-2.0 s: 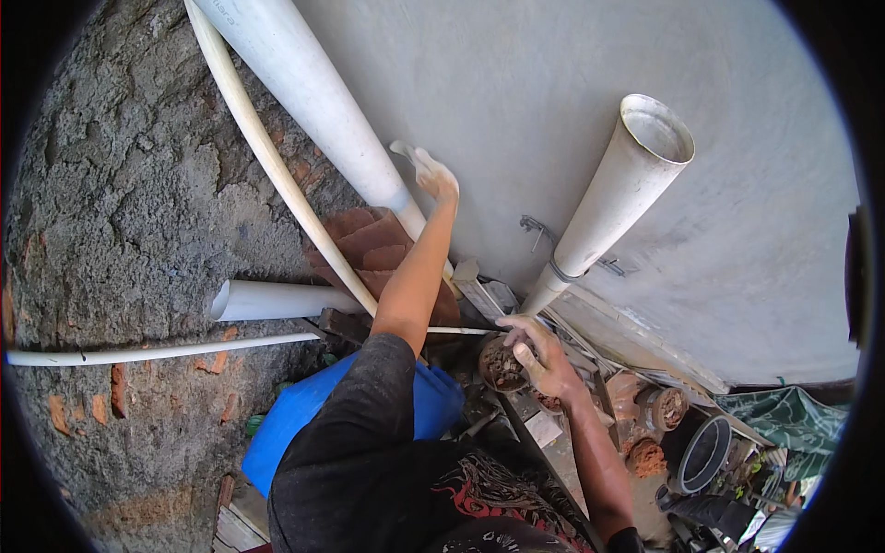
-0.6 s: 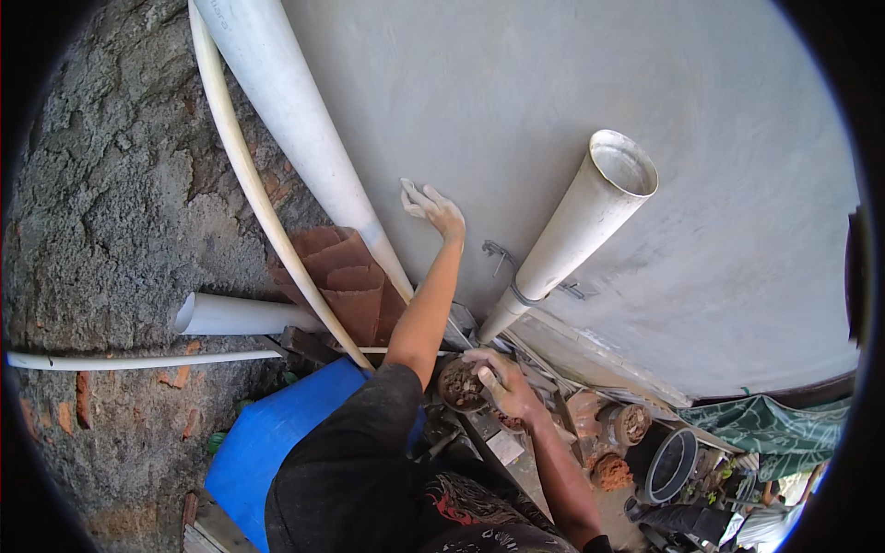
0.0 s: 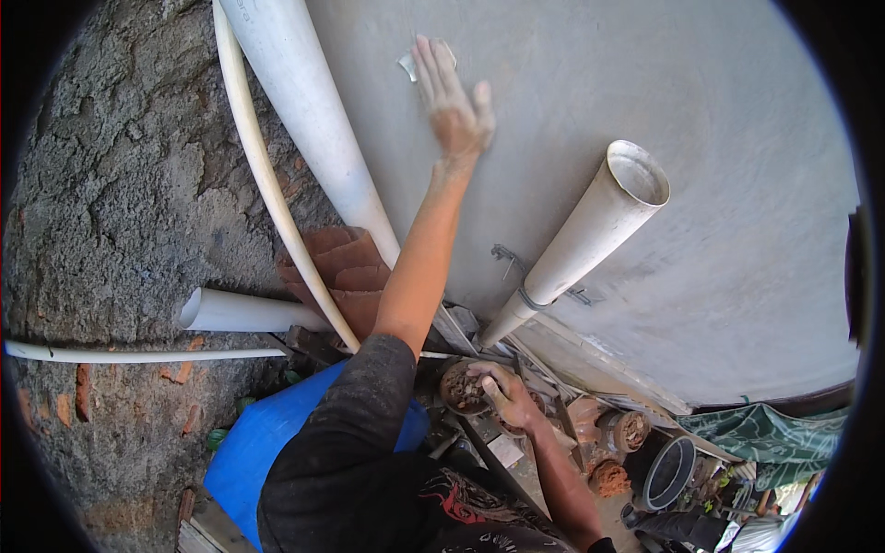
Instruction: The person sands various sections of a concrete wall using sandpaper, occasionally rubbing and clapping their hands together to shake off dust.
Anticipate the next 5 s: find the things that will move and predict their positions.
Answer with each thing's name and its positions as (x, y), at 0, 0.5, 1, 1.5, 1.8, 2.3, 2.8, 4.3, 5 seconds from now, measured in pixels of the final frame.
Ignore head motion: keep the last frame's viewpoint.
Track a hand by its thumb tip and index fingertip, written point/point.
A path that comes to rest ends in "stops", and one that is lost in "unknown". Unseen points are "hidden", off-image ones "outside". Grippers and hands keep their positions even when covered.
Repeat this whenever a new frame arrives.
small folded piece of sandpaper: (419, 62) (439, 39) (389, 104) (375, 132) (404, 89) (419, 93) (420, 122) hidden hidden
left hand: (471, 88)/(427, 54) (519, 75)/(469, 23) (445, 100)/(401, 81) (417, 131)/(392, 110) (463, 105)/(434, 69) (438, 98)/(408, 84) (441, 114)/(414, 109) unknown
right hand: (483, 381)/(475, 370) (474, 381)/(467, 370) (475, 378)/(471, 364) (461, 377)/(455, 363) (455, 384)/(448, 370) (458, 385)/(451, 372) (427, 396)/(416, 382) unknown

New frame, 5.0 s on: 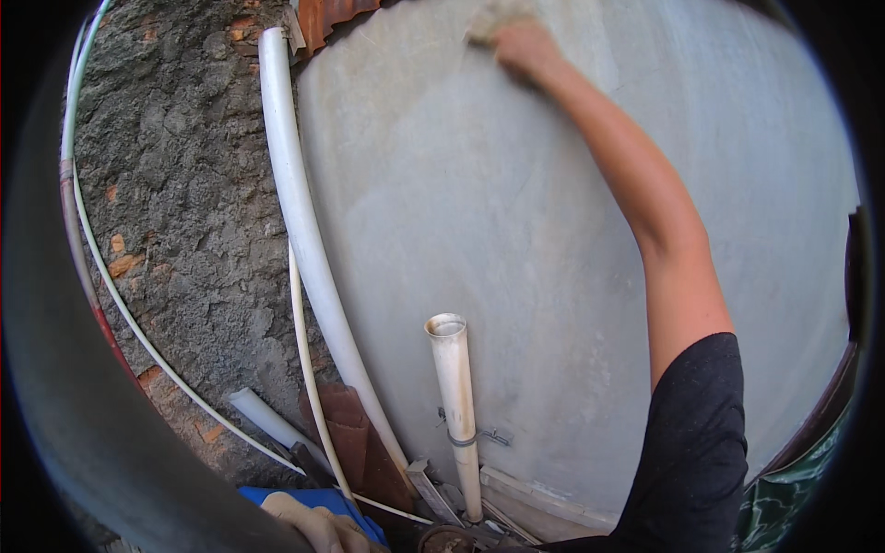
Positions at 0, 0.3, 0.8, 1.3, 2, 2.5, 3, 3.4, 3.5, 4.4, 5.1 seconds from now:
small folded piece of sandpaper: (480, 35) (455, 84) (503, 23) (448, 94) (414, 120) (447, 26) (423, 97) (417, 117) (450, 43) hidden (387, 168)
left hand: outside/(310, 520) outside/(328, 535) (403, 235)/(423, 207) (469, 205)/(453, 163) (466, 230)/(448, 192) (467, 240)/(447, 196) (462, 241)/(441, 198) (464, 242)/(442, 200) (470, 244)/(448, 202) (469, 268)/(446, 228) (443, 317)/(435, 284)
right hand: (492, 57)/(466, 48) (478, 77)/(448, 68) (500, 53)/(480, 39) (464, 84)/(439, 77) (437, 71)/(426, 62) (443, 61)/(428, 58) (441, 83)/(421, 79) (439, 95)/(419, 93) (457, 63)/(437, 57) (429, 71)/(424, 58) (369, 172)/(365, 160)

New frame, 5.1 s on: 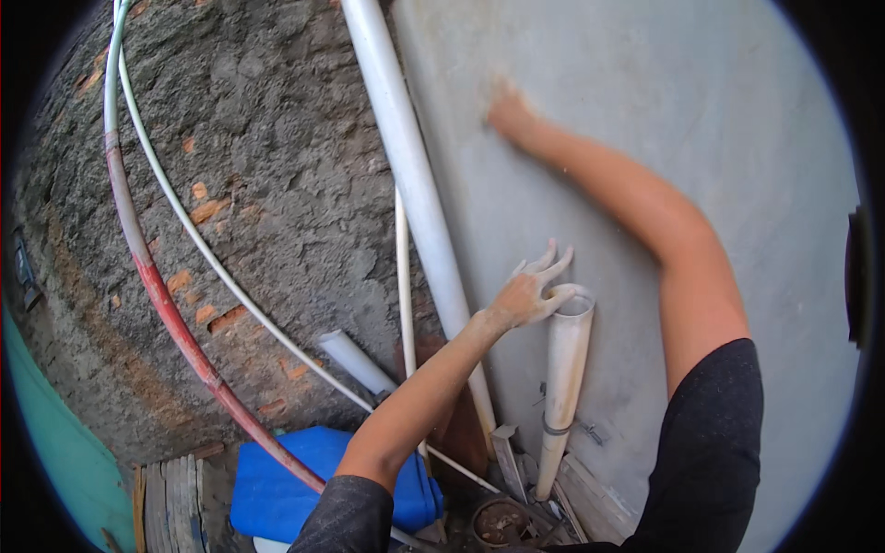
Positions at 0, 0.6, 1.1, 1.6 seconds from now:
small folded piece of sandpaper: (495, 100) (469, 41) (464, 107) (483, 136)
left hand: (559, 287)/(553, 244) (546, 295)/(564, 269) (553, 298)/(573, 272) (562, 295)/(570, 288)
right hand: (473, 104)/(467, 90) (479, 64)/(476, 42) (474, 119)/(470, 103) (459, 144)/(451, 127)

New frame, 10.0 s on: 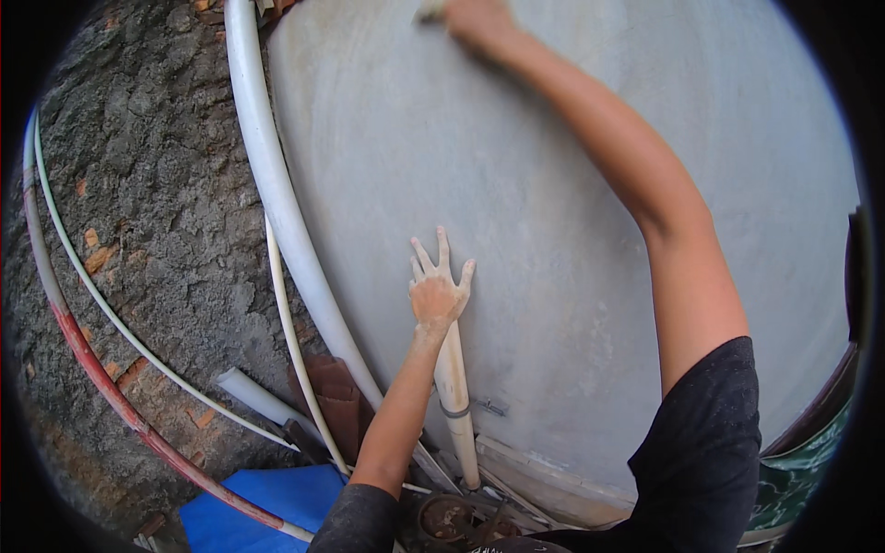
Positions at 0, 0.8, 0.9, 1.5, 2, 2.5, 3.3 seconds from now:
small folded piece of sandpaper: (431, 12) (440, 25) (427, 151) (448, 149) outside outside outside
right hand: (446, 43)/(430, 45) (466, 44)/(440, 46) (457, 116)/(436, 128) (467, 123)/(444, 139) outside outside outside

